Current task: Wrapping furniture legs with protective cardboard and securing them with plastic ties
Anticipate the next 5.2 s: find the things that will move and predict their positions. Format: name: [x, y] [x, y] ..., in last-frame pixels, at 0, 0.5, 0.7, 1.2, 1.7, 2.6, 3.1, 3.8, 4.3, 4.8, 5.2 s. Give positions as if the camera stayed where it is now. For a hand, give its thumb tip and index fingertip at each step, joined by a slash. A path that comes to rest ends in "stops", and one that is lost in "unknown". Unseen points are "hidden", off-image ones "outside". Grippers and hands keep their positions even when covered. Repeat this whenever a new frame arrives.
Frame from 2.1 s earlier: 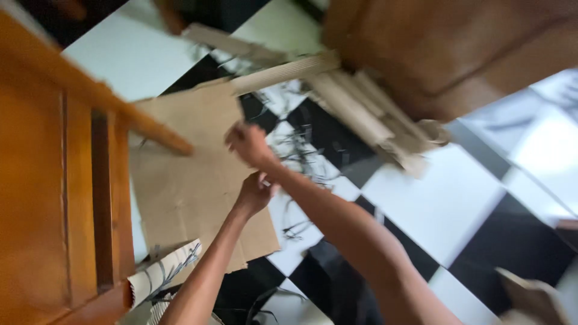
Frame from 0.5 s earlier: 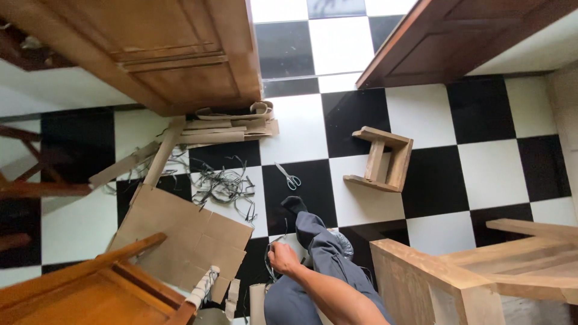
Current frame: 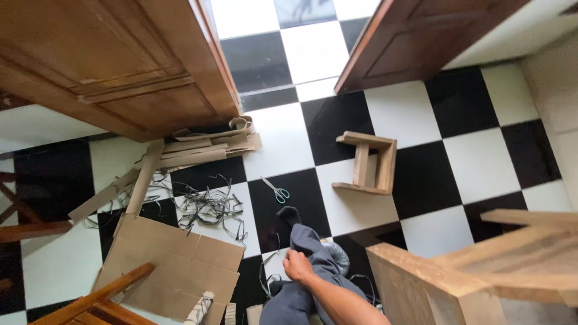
orange wooden cabinet: [90, 309] [90, 309] [90, 309] [90, 309] [90, 309] outside outside outside outside outside outside
right hand: [285, 259]/[287, 261] [269, 280]/[273, 279] [253, 271]/[255, 268] [210, 278]/[213, 274] [166, 296]/[166, 297] [130, 280]/[125, 280] [156, 244]/[159, 243] [96, 294]/[87, 297] unknown

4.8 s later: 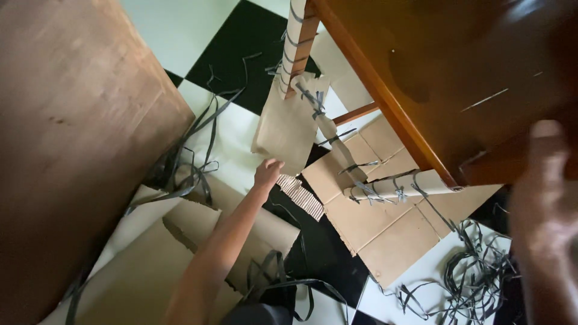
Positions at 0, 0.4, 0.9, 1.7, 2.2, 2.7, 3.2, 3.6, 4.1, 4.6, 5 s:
orange wooden cabinet: [461, 81] [453, 86] [485, 90] [407, 60] [397, 42] [384, 52] [391, 54] [386, 61] [398, 89] stops
long corrugated cardboard strip: outside outside outside outside outside outside outside outside outside outside [572, 223]
torn cardboard piece: [287, 126] [286, 127] [293, 118] [408, 176] hidden hidden hidden hidden hidden hidden hidden
left hand: [281, 164]/[277, 164] [283, 159]/[278, 160] [285, 154]/[266, 143] [480, 195]/[440, 134] [417, 169]/[396, 114] [390, 158]/[378, 105] [401, 166]/[373, 114] [383, 165]/[369, 132] [342, 189]/[331, 183] [284, 226]/[279, 219] [248, 261]/[235, 249]
right hand: [556, 140]/[554, 128] [553, 147]/[506, 163] [540, 172]/outside outside outside outside [531, 214]/[536, 213] [577, 282]/[566, 282] [552, 276]/[550, 278] [526, 235]/[526, 234] [517, 218]/[527, 214]

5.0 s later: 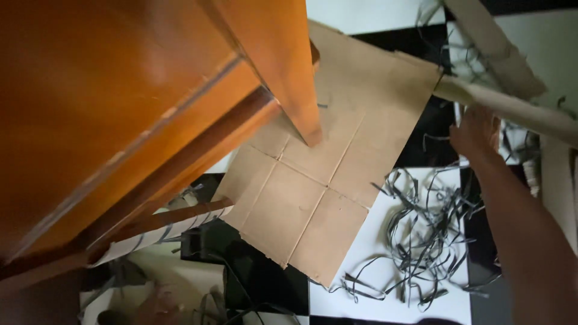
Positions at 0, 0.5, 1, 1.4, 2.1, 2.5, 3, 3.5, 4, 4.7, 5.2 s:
long corrugated cardboard strip: [506, 107] [480, 104] [280, 186] [307, 137] [315, 130] [305, 136] [294, 133] [285, 134] [288, 138] [293, 153] [289, 141]
left hand: [182, 300]/[177, 290] [205, 307]/[204, 283] [304, 205]/[276, 168] [301, 156]/[300, 153] [306, 144]/[290, 144] [304, 147]/[287, 147] [289, 153]/[275, 141] [286, 153]/[276, 150] [290, 147]/[282, 148] [301, 148]/[264, 130] [304, 128]/[270, 118]
right hand: [457, 124]/[470, 112] [477, 125]/[508, 94] [321, 161]/[321, 158] [324, 129]/[324, 118] [380, 182]/[377, 160] [437, 217]/[424, 206] [433, 143]/[442, 119] [392, 225]/[392, 203] [295, 155]/[307, 116] [290, 148]/[303, 105] [299, 140]/[292, 116]

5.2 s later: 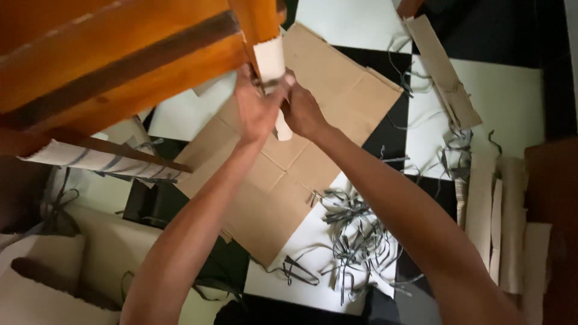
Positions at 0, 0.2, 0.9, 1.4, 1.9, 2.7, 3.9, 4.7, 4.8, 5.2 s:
long corrugated cardboard strip: [274, 77] [274, 81] [269, 91] [271, 85] [266, 76] [273, 89] [267, 78] [272, 82] [271, 82] [267, 84]
dark grey plastic tie: hidden hidden [366, 172] [341, 141] [303, 145] [303, 130] [261, 74] [305, 58] [304, 55] [299, 35]
left hand: [290, 80]/[261, 65] [277, 81]/[261, 71] [270, 82]/[250, 79] [276, 81]/[254, 75] [270, 88]/[253, 67] [243, 72]/[239, 63] [254, 92]/[252, 88] [269, 91]/[254, 73] [273, 93]/[254, 73] [267, 84]/[251, 78]
right hand: [282, 101]/[281, 78] [304, 115]/[306, 89] [359, 180]/[367, 182] [345, 131]/[342, 135] [274, 81]/[275, 50] [254, 81]/[267, 60] [273, 74]/[268, 70] [294, 68]/[294, 55] [293, 67]/[295, 53] [269, 69]/[281, 49]

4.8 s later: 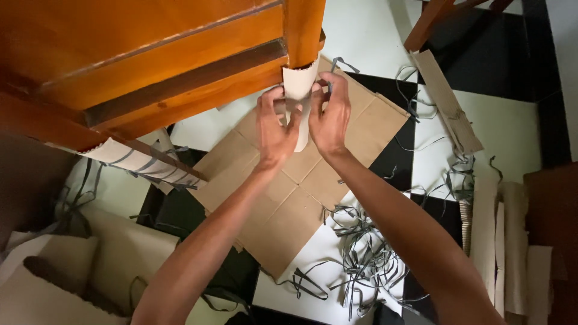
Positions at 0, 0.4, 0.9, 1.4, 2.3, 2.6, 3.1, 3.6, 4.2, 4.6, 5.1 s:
dark grey plastic tie: [331, 74] [329, 56] [329, 62] [315, 86] [268, 99] [280, 100] [298, 98] [299, 96] [302, 108] [308, 99] [298, 92]
left hand: [299, 108]/[282, 89] [294, 100]/[279, 94] [295, 106]/[285, 100] [277, 82]/[281, 74] [280, 98]/[281, 91] [296, 104]/[296, 95] [300, 95]/[308, 87] [302, 109]/[307, 103] [308, 105]/[321, 99] [280, 105]/[292, 84] [292, 91]/[287, 99]
right hand: [321, 84]/[322, 72] [300, 86]/[312, 68] [295, 88]/[312, 65] [295, 86]/[302, 75] [292, 84]/[323, 73] [303, 83]/[318, 77] [313, 92]/[301, 89] [315, 97]/[301, 97] [300, 101]/[295, 98] [295, 97]/[290, 103] [297, 97]/[298, 96]

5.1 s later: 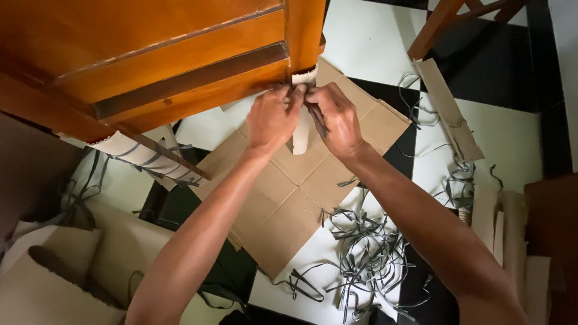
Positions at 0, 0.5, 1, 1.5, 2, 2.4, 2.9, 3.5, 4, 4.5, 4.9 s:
dark grey plastic tie: [306, 96] [320, 89] [319, 89] [324, 89] [315, 90] [312, 90] [306, 91] [311, 84] [304, 94] [312, 86] [308, 87]
left hand: [301, 95]/[295, 102] [297, 97]/[296, 105] [287, 95]/[286, 101] [281, 96]/[281, 102] [282, 96]/[280, 103] [293, 104]/[298, 104] [313, 105]/[309, 105] [296, 96]/[305, 81] [301, 95]/[301, 91] [308, 84]/[307, 93] [300, 91]/[300, 93]
right hand: [305, 100]/[307, 100] [334, 89]/[333, 92] [337, 86]/[331, 91] [329, 85]/[328, 89] [337, 83]/[329, 82] [328, 87]/[319, 87] [317, 93]/[313, 85] [313, 95]/[311, 94] [315, 99]/[311, 93] [314, 88]/[316, 87] [318, 90]/[319, 88]

